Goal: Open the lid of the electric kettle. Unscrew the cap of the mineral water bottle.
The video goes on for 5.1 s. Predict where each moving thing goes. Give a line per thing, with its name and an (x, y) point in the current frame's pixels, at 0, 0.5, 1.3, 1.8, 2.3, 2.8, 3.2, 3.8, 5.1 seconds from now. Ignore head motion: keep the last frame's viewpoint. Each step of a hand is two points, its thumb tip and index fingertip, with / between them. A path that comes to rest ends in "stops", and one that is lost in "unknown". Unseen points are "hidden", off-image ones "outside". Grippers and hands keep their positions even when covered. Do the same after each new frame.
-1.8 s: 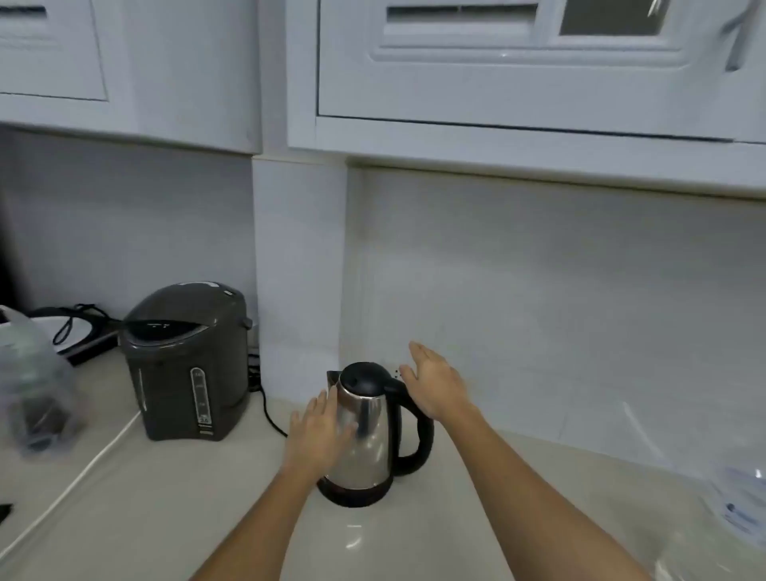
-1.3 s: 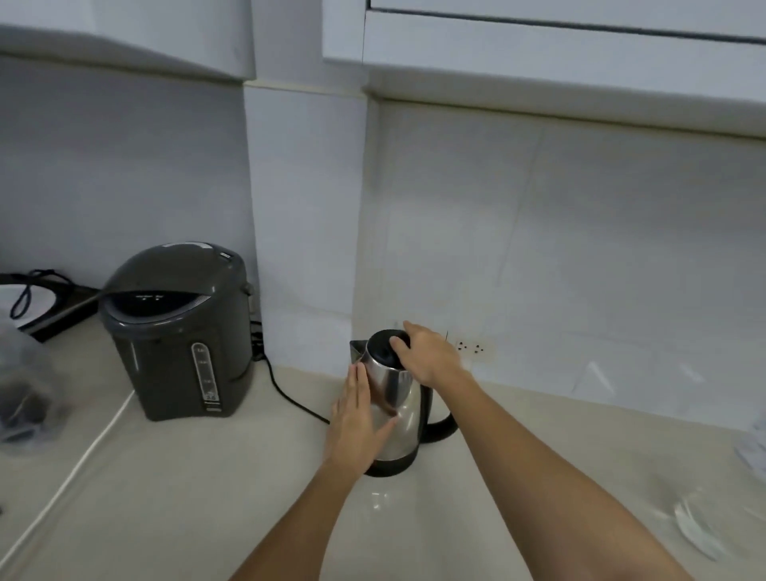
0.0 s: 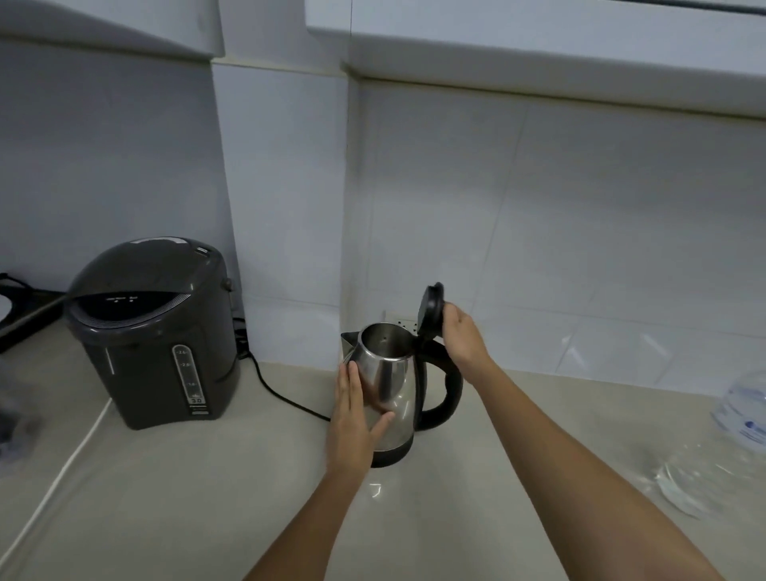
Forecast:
stainless steel electric kettle: (389, 395) (387, 395) (444, 362) (541, 401) (543, 412) stops
clear plastic water bottle: (722, 449) (722, 449) (722, 449) (722, 449) (722, 449) (722, 449) (722, 449) (718, 439) (657, 460)
white bottle cap: hidden hidden outside outside outside outside outside outside (763, 373)
left hand: (393, 406)/(344, 360) (392, 421)/(339, 364) (457, 386)/(408, 330) (560, 423)/(503, 370) (568, 438)/(508, 386) (568, 428)/(531, 392) (605, 458)/(592, 422) (751, 464)/(699, 402) outside/(672, 407)
right hand: (447, 307)/(427, 321) (438, 383)/(442, 365) (508, 342)/(515, 341) (604, 380)/(608, 378) (607, 397)/(611, 395) (639, 411)/(642, 388) outside/(740, 354) outside (721, 375)/(758, 382)

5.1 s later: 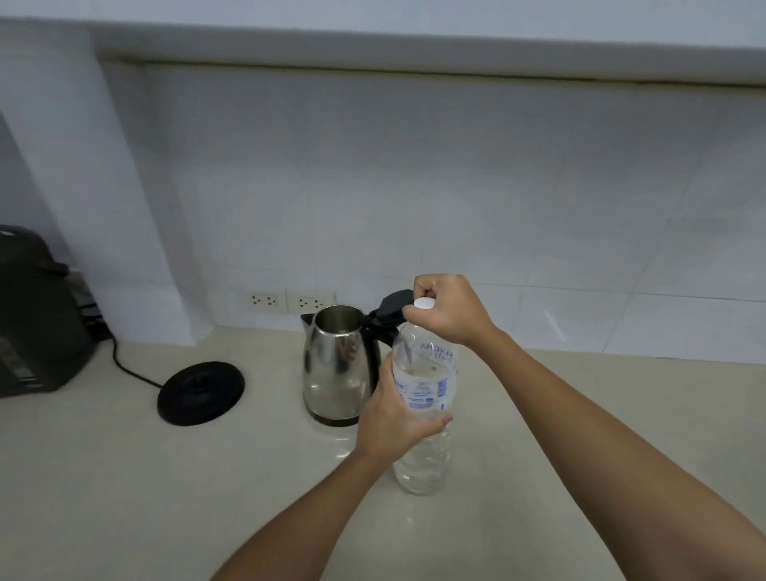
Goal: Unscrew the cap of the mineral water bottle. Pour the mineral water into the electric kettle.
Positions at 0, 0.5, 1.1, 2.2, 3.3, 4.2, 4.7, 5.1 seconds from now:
clear plastic water bottle: (424, 401) (271, 410) (241, 390) (240, 398) (242, 387) (237, 338) (240, 337) (233, 336)
white bottle cap: (424, 304) (251, 317) (212, 301) (193, 309) (359, 502) stops
left hand: (452, 416)/(396, 347) (284, 433)/(243, 354) (255, 405)/(206, 352) (241, 418)/(207, 375) (254, 405)/(199, 370) (244, 364)/(236, 300) (237, 356)/(243, 300) (232, 355)/(245, 294)
right hand: (407, 311)/(425, 314) (241, 325)/(258, 324) (199, 302)/(236, 308) (182, 313)/(208, 306) (340, 477)/(363, 458) (369, 350)/(389, 304) stops

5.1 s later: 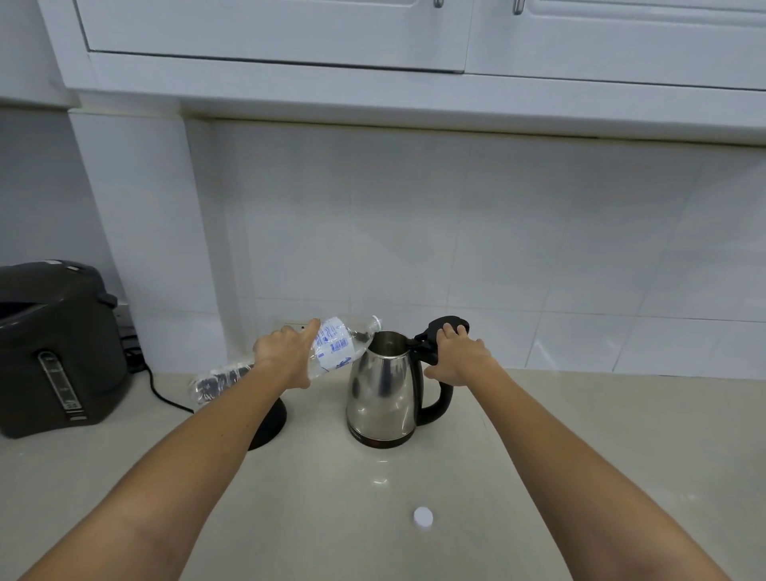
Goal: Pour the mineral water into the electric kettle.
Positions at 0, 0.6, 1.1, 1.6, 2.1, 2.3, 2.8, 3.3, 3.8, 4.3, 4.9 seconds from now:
clear plastic water bottle: (293, 361) (288, 353) (286, 352) (284, 353) (282, 350) (280, 348) (279, 341) stops
left hand: (302, 377)/(311, 320) (297, 369)/(310, 317) (295, 368)/(309, 316) (293, 368)/(308, 317) (291, 365)/(308, 316) (290, 362)/(305, 315) (290, 356)/(305, 307) stops

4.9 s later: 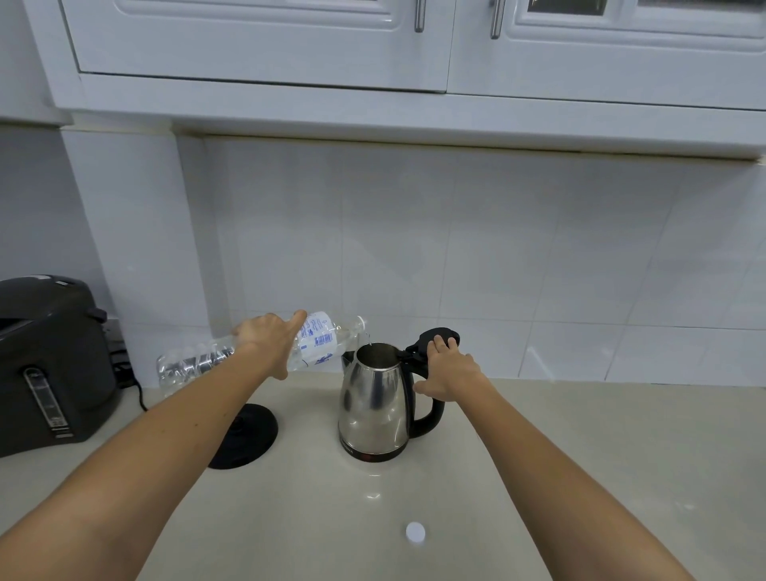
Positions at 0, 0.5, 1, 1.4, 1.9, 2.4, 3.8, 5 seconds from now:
clear plastic water bottle: (266, 350) (265, 346) (265, 344) (264, 341) (263, 341) (263, 340) (264, 342) (295, 382)
left hand: (274, 366)/(293, 317) (273, 362)/(292, 313) (273, 362)/(293, 311) (273, 360)/(291, 310) (271, 359)/(290, 310) (272, 360)/(290, 309) (271, 359)/(291, 312) (321, 390)/(286, 345)
right hand: (417, 384)/(432, 342) (418, 384)/(433, 341) (417, 384)/(432, 341) (418, 383)/(432, 341) (417, 384)/(432, 340) (417, 385)/(432, 341) (416, 384)/(432, 341) (417, 378)/(409, 351)

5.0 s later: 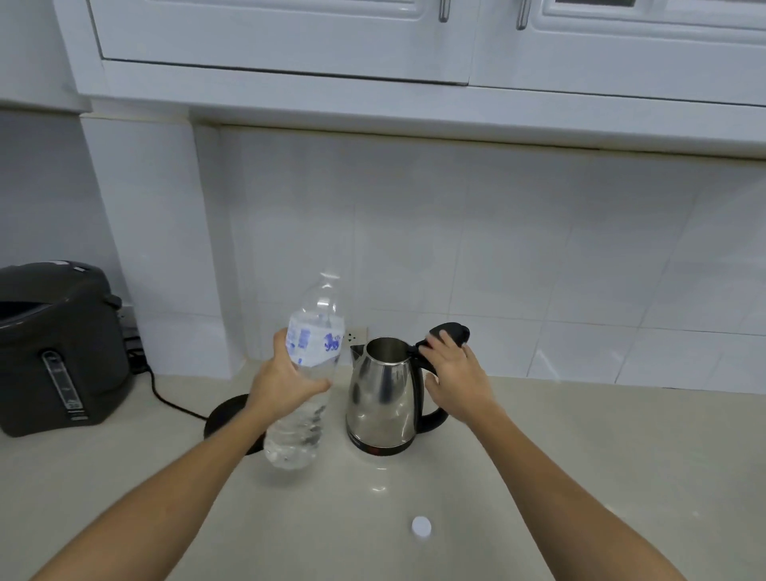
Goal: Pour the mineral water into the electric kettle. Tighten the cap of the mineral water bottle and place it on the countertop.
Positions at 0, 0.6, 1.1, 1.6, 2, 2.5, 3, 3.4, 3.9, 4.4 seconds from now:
clear plastic water bottle: (306, 374) (314, 424) (315, 420) (315, 423) (315, 422) (314, 424) (312, 425) (363, 423) (525, 390) (558, 399)
white bottle cap: (421, 526) (406, 496) (311, 324) (305, 334) (307, 337) (310, 339) (313, 342) (360, 328) (539, 305) (575, 327)
left hand: (332, 383)/(298, 336) (341, 445)/(292, 401) (336, 450)/(297, 411) (335, 451)/(301, 413) (336, 451)/(302, 413) (336, 451)/(302, 415) (330, 482)/(312, 417) (380, 481)/(349, 422) (528, 437)/(504, 397) (549, 428)/(528, 400)
right hand: (427, 373)/(420, 347) (405, 503)/(401, 498) (317, 331)/(306, 320) (321, 338)/(294, 342) (289, 342)/(329, 337) (295, 342)/(319, 335) (298, 352)/(323, 347) (346, 336)/(366, 336) (520, 313)/(540, 313) (559, 332)/(577, 334)

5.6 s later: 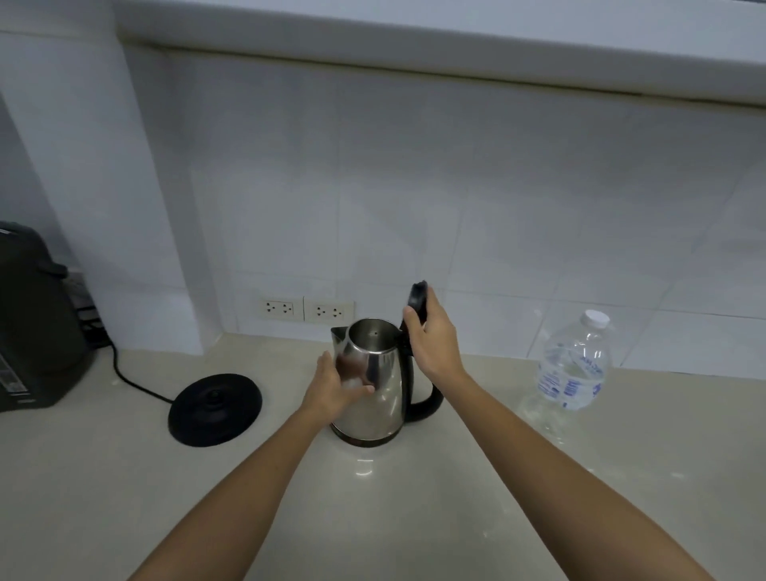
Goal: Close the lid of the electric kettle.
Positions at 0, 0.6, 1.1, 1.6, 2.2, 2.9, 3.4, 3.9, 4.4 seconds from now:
stainless steel electric kettle: (372, 383) (375, 387) (376, 386) (375, 383) (361, 377) (228, 361) (213, 373) stops
left hand: (376, 387)/(332, 358) (372, 388)/(335, 357) (371, 388)/(335, 354) (374, 393)/(333, 351) (358, 391)/(331, 354) (211, 374)/(191, 346) (195, 382)/(177, 354) (192, 385)/(176, 351) (194, 389)/(173, 365)
right hand: (408, 307)/(421, 284) (358, 319)/(377, 309) (377, 319)/(384, 322) (395, 327)/(413, 319) (410, 360)/(417, 355) (273, 339)/(284, 334) (255, 348)/(266, 342) (261, 355)/(267, 336) (255, 375)/(259, 322)

